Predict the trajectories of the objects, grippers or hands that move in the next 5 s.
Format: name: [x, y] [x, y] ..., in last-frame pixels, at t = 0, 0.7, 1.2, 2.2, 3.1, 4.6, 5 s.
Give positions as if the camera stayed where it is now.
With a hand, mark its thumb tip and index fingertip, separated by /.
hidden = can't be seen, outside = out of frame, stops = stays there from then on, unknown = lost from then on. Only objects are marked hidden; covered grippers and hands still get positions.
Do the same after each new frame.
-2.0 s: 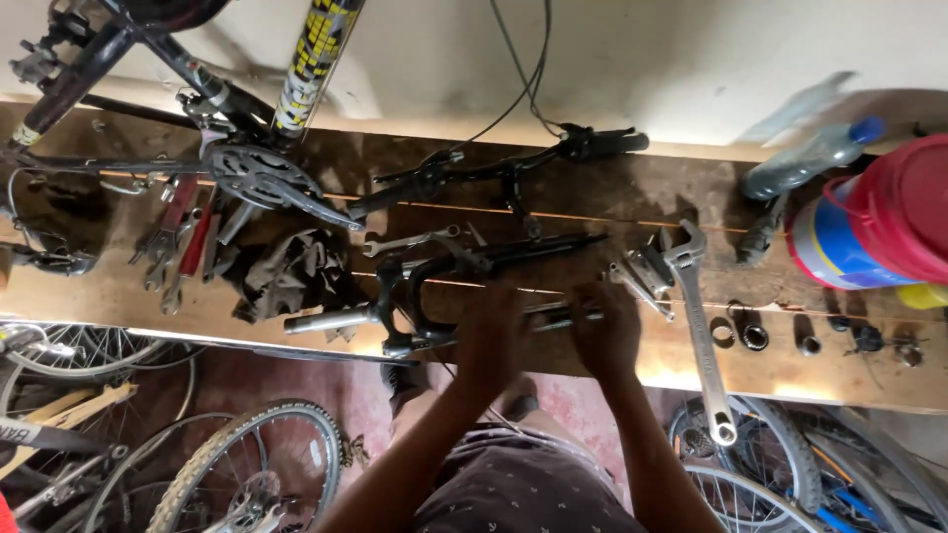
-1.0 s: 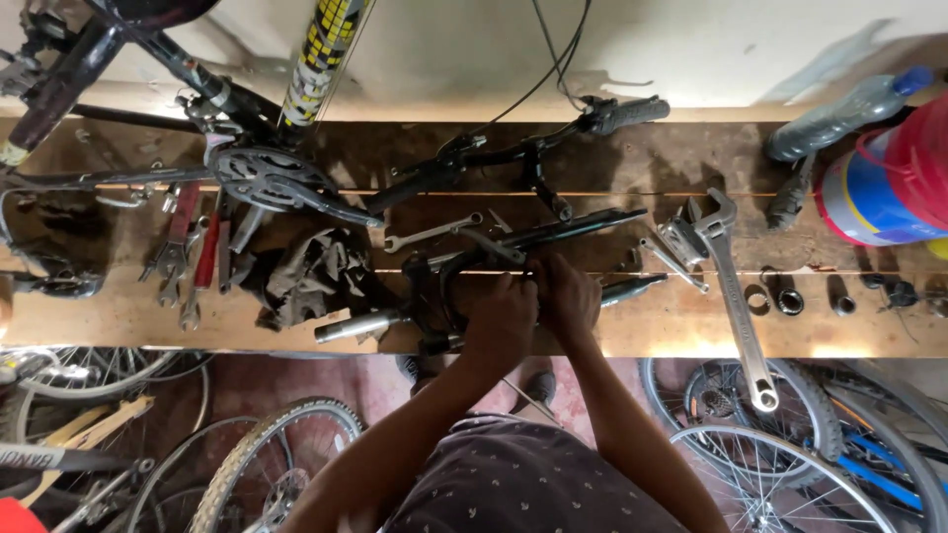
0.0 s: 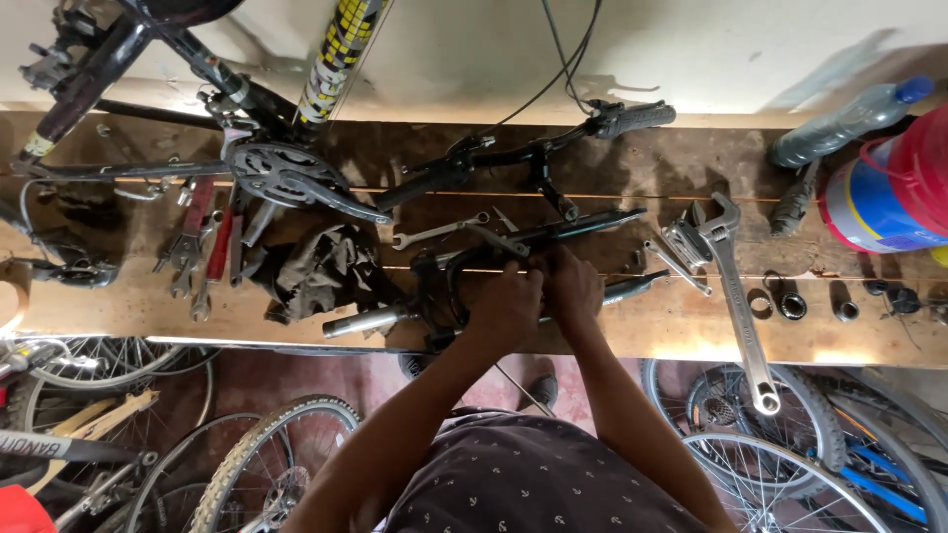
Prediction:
black bicycle suspension fork with brake arms: [486, 278] [481, 286] [488, 281] [496, 278] [500, 280] [506, 291] [501, 285]
folding hex key multi-tool: [687, 243] [687, 243] [687, 243] [688, 228] [625, 308] [574, 353] [634, 335]
left hand: [538, 303]/[531, 287] [527, 331]/[511, 299] [525, 303]/[523, 304] [529, 301]/[521, 305] [536, 301]/[523, 279] [576, 341]/[577, 322] [511, 346]/[489, 300]
right hand: [535, 258]/[546, 263] [569, 257]/[565, 273] [559, 298]/[558, 302] [687, 246]/[700, 234] [638, 309]/[627, 283] [568, 366]/[566, 320] [627, 331]/[652, 327]

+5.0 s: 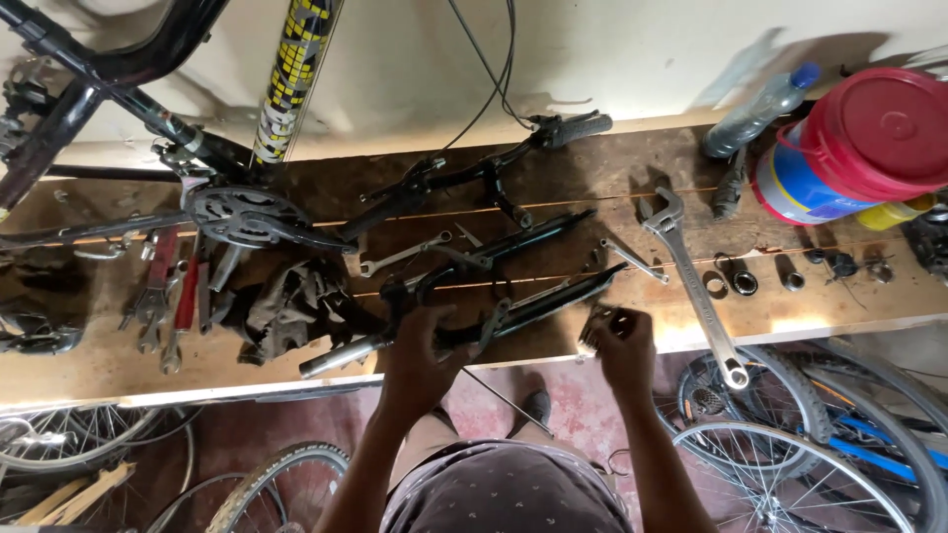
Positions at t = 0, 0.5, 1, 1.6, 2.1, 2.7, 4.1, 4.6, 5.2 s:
folding hex key multi-tool: [598, 329] [623, 301] [628, 296] [628, 296] [628, 296] [628, 293] [506, 292] [515, 296] [525, 317]
left hand: [477, 351]/[452, 310] [503, 332]/[488, 302] [512, 316]/[508, 294] [517, 305]/[505, 294] [515, 299]/[499, 291] [533, 295]/[506, 274] [497, 260]/[518, 275] [544, 320]/[530, 283] [552, 335]/[540, 300]
right hand: [590, 326]/[614, 319] [603, 309]/[635, 295] [506, 271]/[515, 276] [509, 262]/[519, 273] [514, 263]/[520, 264] [607, 300]/[644, 298] [513, 314]/[508, 288] [535, 302]/[525, 289] [546, 304]/[525, 304]

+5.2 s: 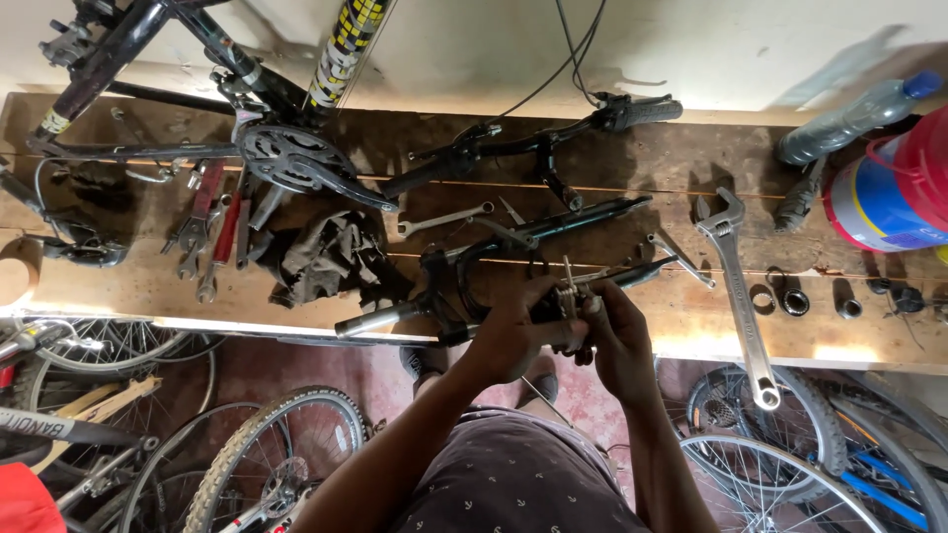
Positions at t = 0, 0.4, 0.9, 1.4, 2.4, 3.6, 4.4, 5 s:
folding hex key multi-tool: [570, 308] [559, 301] [566, 331] [571, 353] [562, 361] [562, 350] [564, 357] [552, 364]
left hand: [596, 331]/[587, 292] [568, 305]/[567, 275] [554, 289]/[567, 305] [575, 345]/[580, 317] [531, 310]/[528, 273] [535, 280]/[535, 286] [570, 321]/[569, 312] [550, 297]/[553, 305]
right hand: [591, 297]/[568, 293] [555, 321]/[560, 297] [562, 323]/[564, 320] [561, 342]/[580, 349] [568, 341]/[552, 345] [558, 310]/[547, 321] [570, 312]/[560, 314] [561, 336]/[557, 349]

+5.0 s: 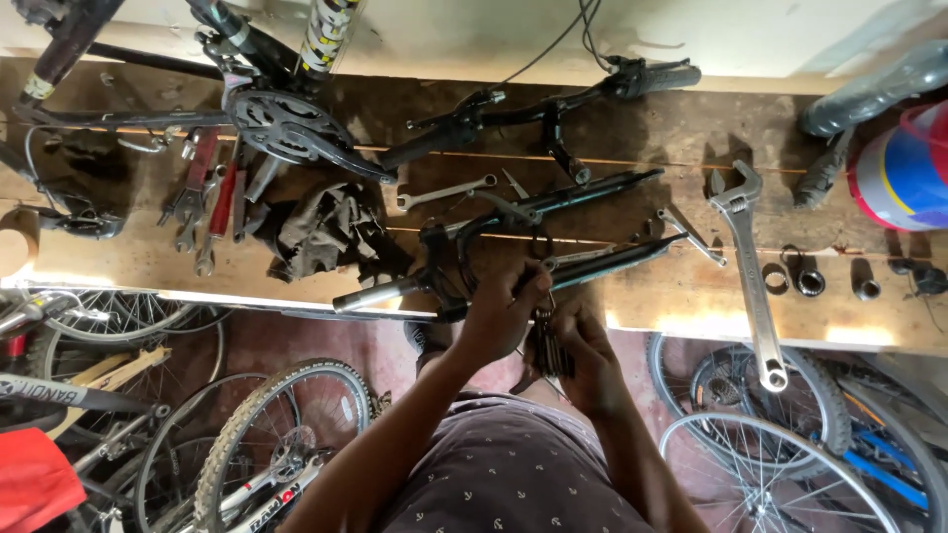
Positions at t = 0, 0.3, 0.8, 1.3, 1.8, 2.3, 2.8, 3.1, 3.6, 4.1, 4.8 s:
folding hex key multi-tool: [548, 346] [565, 347] [559, 332] [574, 331] [576, 322] [563, 332] [558, 307] [551, 304] [565, 313] [560, 318] [565, 311]
left hand: [549, 276]/[552, 284] [521, 262]/[520, 250] [533, 262]/[537, 264] [532, 263]/[535, 269] [535, 262]/[535, 271] [534, 263]/[533, 270] [533, 268]/[530, 264] [529, 262]/[523, 264] [528, 262]/[525, 264] [535, 255]/[521, 263] [519, 253]/[513, 236]
right hand: [559, 317]/[555, 330] [562, 311]/[560, 308] [553, 293]/[552, 295] [560, 299]/[551, 296] [557, 296]/[552, 292] [546, 296]/[542, 292] [541, 296]/[549, 303] [533, 296]/[548, 299] [549, 324]/[560, 290] [544, 311]/[564, 315] [549, 320]/[554, 300]

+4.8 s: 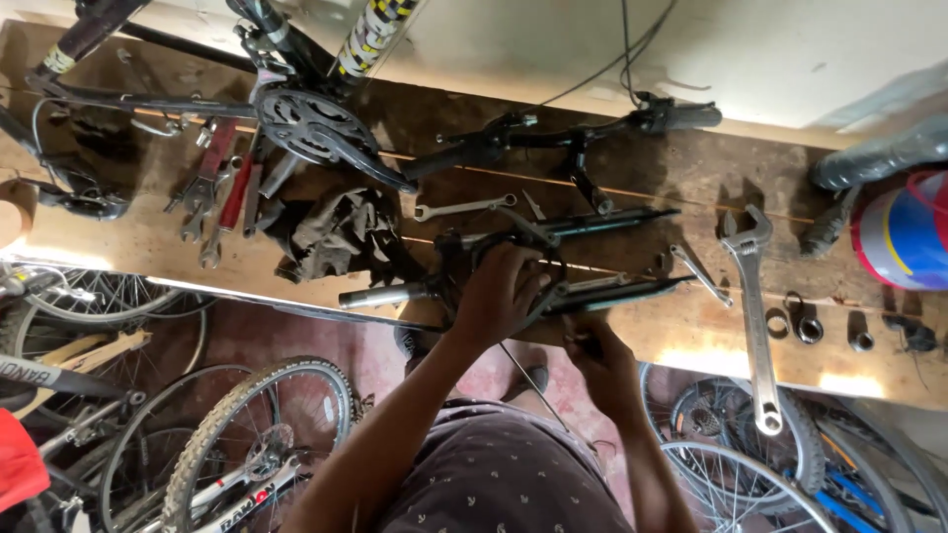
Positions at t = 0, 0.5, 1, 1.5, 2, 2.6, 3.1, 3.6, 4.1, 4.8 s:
black bicycle suspension fork with brake arms: [511, 265] [507, 271] [500, 283] [494, 279] [493, 276] [496, 274] [493, 272] [495, 275] stops
folding hex key multi-tool: [581, 338] [604, 294] [590, 238] [571, 233] [573, 232] [574, 229] [575, 231] [574, 232] [575, 239] [566, 233]
left hand: [545, 278]/[539, 260] [502, 250]/[505, 224] [490, 257]/[510, 237] [526, 265]/[513, 246] [529, 253]/[512, 230] [531, 249]/[514, 227] [531, 248]/[513, 225] [524, 252]/[512, 233] [518, 257]/[513, 243] [531, 259]/[516, 244]
right hand: [564, 345]/[570, 325] [580, 296]/[591, 280] [577, 220]/[570, 221] [553, 213]/[554, 206] [556, 215]/[548, 215] [550, 225]/[548, 215] [559, 232]/[555, 216] [550, 237]/[549, 229] [545, 245]/[554, 234] [538, 233]/[543, 232]

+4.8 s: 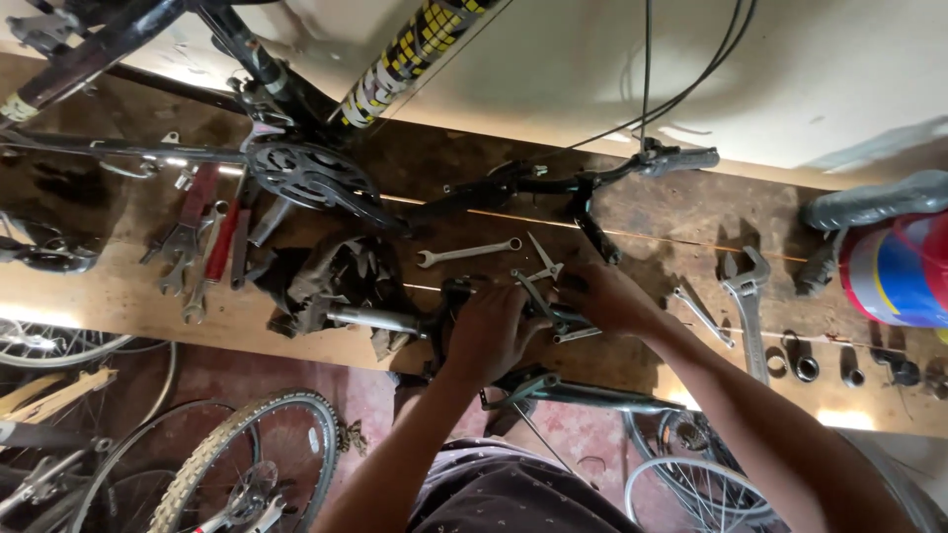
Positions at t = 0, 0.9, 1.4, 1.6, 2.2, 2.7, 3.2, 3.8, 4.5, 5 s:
black bicycle suspension fork with brake arms: [511, 341] [516, 344] [519, 353] stops
folding hex key multi-tool: [578, 290] [578, 289] [575, 294] [575, 294] [575, 284] [597, 280] [576, 280] [589, 288] [584, 297] [584, 287]
right hand: [550, 292]/[553, 288] [559, 289]/[561, 276] [566, 302]/[559, 282] [568, 306]/[561, 285] [570, 289]/[552, 282] [580, 293]/[557, 271] [571, 299]/[548, 274] [591, 303]/[567, 277] [594, 313]/[568, 284] [590, 306]/[560, 266]

